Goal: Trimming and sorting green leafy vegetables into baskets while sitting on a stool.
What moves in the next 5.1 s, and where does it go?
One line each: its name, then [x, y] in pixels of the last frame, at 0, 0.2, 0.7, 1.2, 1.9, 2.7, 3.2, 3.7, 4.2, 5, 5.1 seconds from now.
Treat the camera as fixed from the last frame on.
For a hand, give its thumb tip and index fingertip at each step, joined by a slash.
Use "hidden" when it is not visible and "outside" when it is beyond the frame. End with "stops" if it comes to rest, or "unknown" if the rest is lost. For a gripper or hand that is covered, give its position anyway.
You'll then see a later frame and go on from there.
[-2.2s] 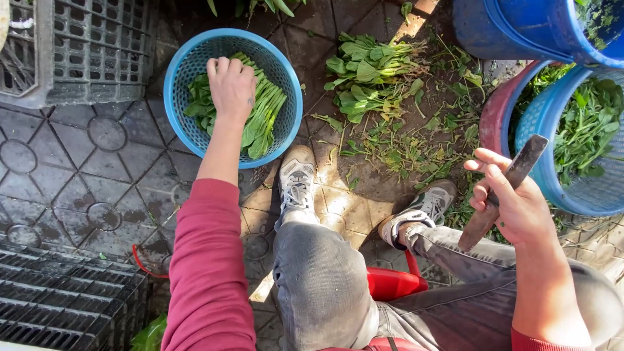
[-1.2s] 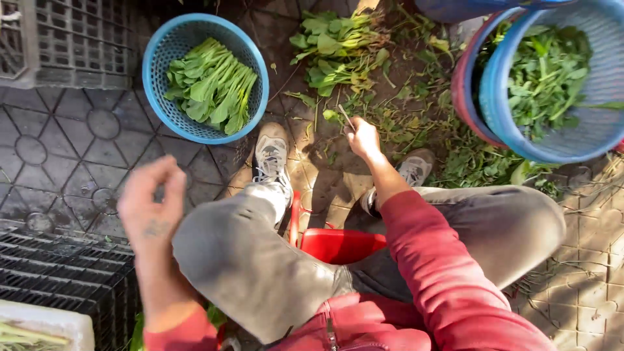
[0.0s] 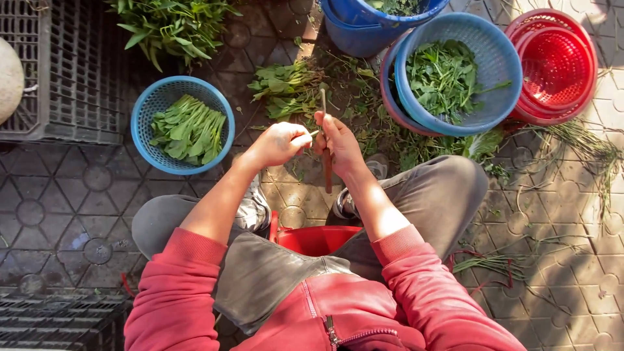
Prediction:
knife with wooden handle: [326, 139] [337, 146] [411, 128] [337, 137] [334, 133] [315, 148] [349, 143] [314, 140] [324, 125] [316, 154] [318, 154]
bunch of leafy green stalks: hidden hidden hidden hidden [289, 123] [276, 122] [271, 124] [237, 92] [258, 111] [261, 127] [263, 130]
left hand: [309, 140]/[305, 148] [301, 137]/[295, 140] [284, 123]/[281, 98] [263, 141]/[256, 114] [282, 128]/[274, 119] [297, 122]/[295, 124] [305, 123]/[294, 127] [248, 90]/[241, 91] [300, 121]/[291, 119] [292, 136]/[289, 137] [294, 136]/[290, 137]
right hand: [325, 117]/[314, 115] [315, 140]/[345, 126] [444, 102]/[426, 99] [325, 132]/[328, 134] [314, 130]/[319, 125] [305, 129]/[301, 118] [359, 113]/[349, 120] [311, 140]/[313, 135] [302, 129]/[302, 121] [308, 133]/[302, 123] [310, 130]/[306, 122]

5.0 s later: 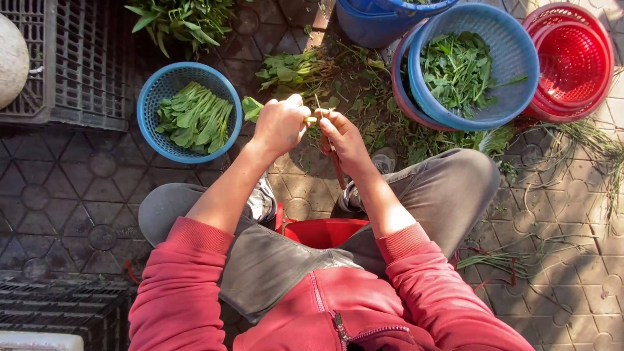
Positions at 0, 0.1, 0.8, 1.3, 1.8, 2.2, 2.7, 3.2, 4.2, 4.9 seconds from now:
knife with wooden handle: [330, 142] [331, 142] [339, 132] [332, 128] [338, 134] [314, 121] [354, 125] [323, 136] [325, 141] [337, 127]
bunch of leafy green stalks: [273, 113] [275, 116] [296, 133] [300, 128] [231, 66] [227, 58] [281, 101] [279, 122] [284, 134] [276, 113]
left hand: [304, 124]/[301, 124] [307, 124]/[303, 125] [300, 98]/[310, 98] [307, 95]/[317, 98] [228, 42]/[243, 52] [229, 43]/[243, 54] [313, 113]/[311, 117] [302, 124]/[302, 123] [288, 105]/[298, 107] [273, 83]/[283, 90]
right hand: [321, 120]/[316, 111] [323, 118]/[319, 109] [317, 117]/[322, 111] [307, 119]/[310, 111] [327, 128]/[326, 125] [308, 124]/[313, 123] [330, 112]/[329, 111] [314, 119]/[312, 98] [302, 127]/[308, 119] [316, 112]/[316, 106]

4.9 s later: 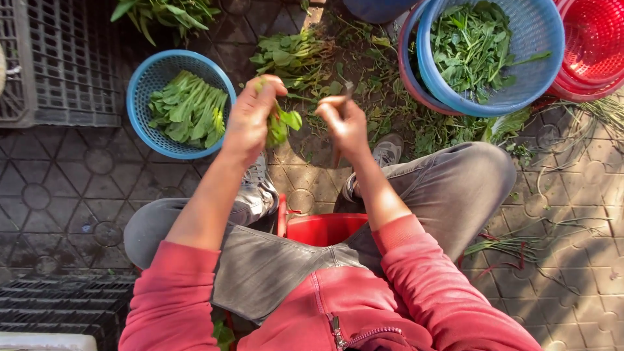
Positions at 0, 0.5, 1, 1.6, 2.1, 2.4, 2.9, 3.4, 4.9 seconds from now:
knife with wooden handle: [341, 123] [337, 115] [346, 110] [331, 143] [337, 136] [338, 133] [317, 147] [320, 147] [353, 116]
bunch of leafy green stalks: [275, 115] [194, 77] [252, 106] [269, 118] [291, 136] [282, 156] [284, 145] [289, 144] [226, 85]
left hand: [270, 83]/[282, 89] [188, 55]/[202, 52] [288, 98]/[288, 107] [300, 122]/[294, 124] [313, 136]/[307, 141] [316, 144]/[299, 154] [294, 112]/[296, 120] [286, 110]/[297, 112] [240, 57]/[256, 66]
right hand: [318, 107]/[319, 101] [325, 113]/[333, 115] [328, 112]/[329, 108] [324, 119]/[315, 100] [337, 105]/[328, 93] [310, 134]/[315, 136] [290, 133]/[300, 124] [291, 133]/[296, 127] [332, 115]/[337, 115]

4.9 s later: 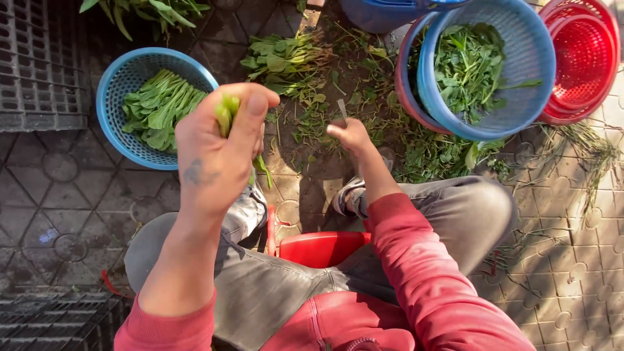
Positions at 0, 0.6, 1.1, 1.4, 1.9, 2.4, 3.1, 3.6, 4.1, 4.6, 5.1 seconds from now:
knife with wooden handle: [348, 130] [314, 101] [351, 137] [357, 151] [327, 156] [339, 153] [331, 97] [333, 108] [365, 137] [340, 157] [349, 151]
bunch of leafy green stalks: [239, 127] [198, 150] [264, 125] [279, 135] [274, 153] [280, 146] [169, 139] [155, 122] [272, 125] [264, 123] [295, 151]
left hand: [260, 98]/[274, 103] [234, 135]/[242, 132] [308, 137]/[299, 131] [303, 135]/[299, 136] [305, 148]/[292, 155] [306, 146]/[302, 147] [156, 107]/[183, 99] [147, 83]/[172, 75] [309, 132]/[306, 128] [301, 127]/[296, 126] [316, 139]/[315, 140]
right hand: [327, 127]/[331, 127] [319, 107]/[317, 93] [328, 133]/[320, 126] [354, 120]/[333, 122] [322, 135]/[313, 124] [314, 135]/[318, 130] [326, 96]/[322, 93] [313, 102]/[313, 102] [342, 118]/[341, 121] [335, 132]/[330, 111] [357, 111]/[347, 117]

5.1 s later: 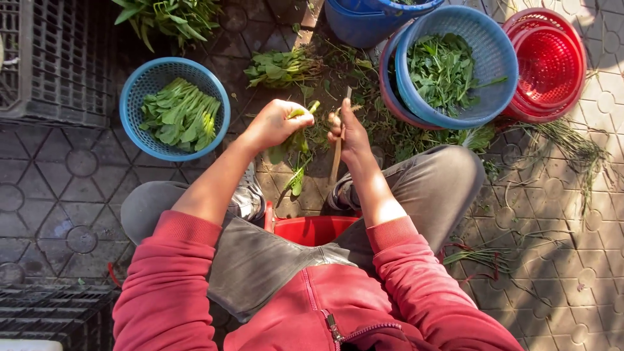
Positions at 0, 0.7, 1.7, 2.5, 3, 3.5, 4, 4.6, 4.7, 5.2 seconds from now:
knife with wooden handle: [340, 137] [316, 126] [328, 135] [341, 129] [328, 149] [332, 149] [328, 137] [334, 108] [336, 121] [310, 147]
bunch of leafy green stalks: [291, 132] [284, 130] [249, 92] [278, 122] [273, 115] [294, 131] [291, 135] [267, 89] [242, 68] [212, 70]
left hand: [309, 121]/[309, 123] [284, 93]/[293, 90] [251, 56]/[264, 70] [315, 127]/[301, 130] [297, 117]/[293, 124] [312, 118]/[313, 114] [300, 107]/[300, 103] [271, 60]/[286, 64] [241, 38]/[257, 44] [224, 38]/[228, 47]
right hand: [346, 99]/[338, 108] [292, 120]/[294, 110] [313, 138]/[312, 140] [316, 126]/[317, 124] [320, 121]/[313, 112] [332, 112]/[339, 128] [302, 119]/[305, 113] [317, 86]/[313, 83] [321, 101]/[320, 103] [296, 147]/[300, 148]

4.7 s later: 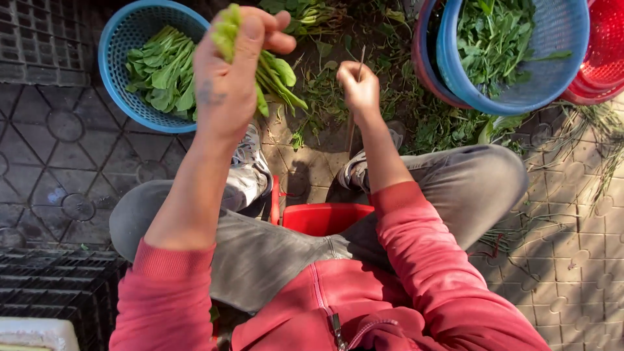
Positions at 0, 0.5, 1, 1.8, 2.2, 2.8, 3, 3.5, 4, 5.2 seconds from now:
knife with wooden handle: [356, 98] [320, 117] [344, 132] [346, 138] [342, 131] [383, 114] [324, 139] [325, 135] [347, 142] [329, 144]
bunch of leafy green stalks: [255, 63] [213, 63] [299, 101] [295, 117] [300, 125] [252, 94] [210, 88] [208, 57] [287, 95] [289, 126]
left hand: [254, 22]/[276, 27] [229, 17]/[235, 29] [318, 90]/[317, 91] [330, 102]/[321, 97] [336, 116]/[317, 103] [266, 48]/[277, 44] [220, 42]/[238, 47] [234, 20]/[239, 27] [313, 91]/[310, 96] [308, 101]/[303, 106]
right hand: [340, 72]/[339, 74] [305, 117]/[308, 117] [324, 107]/[327, 105] [343, 104]/[327, 86] [355, 86]/[342, 77] [381, 78]/[383, 77] [305, 117]/[322, 119] [303, 117]/[308, 121] [361, 95]/[329, 93] [301, 123]/[307, 109]

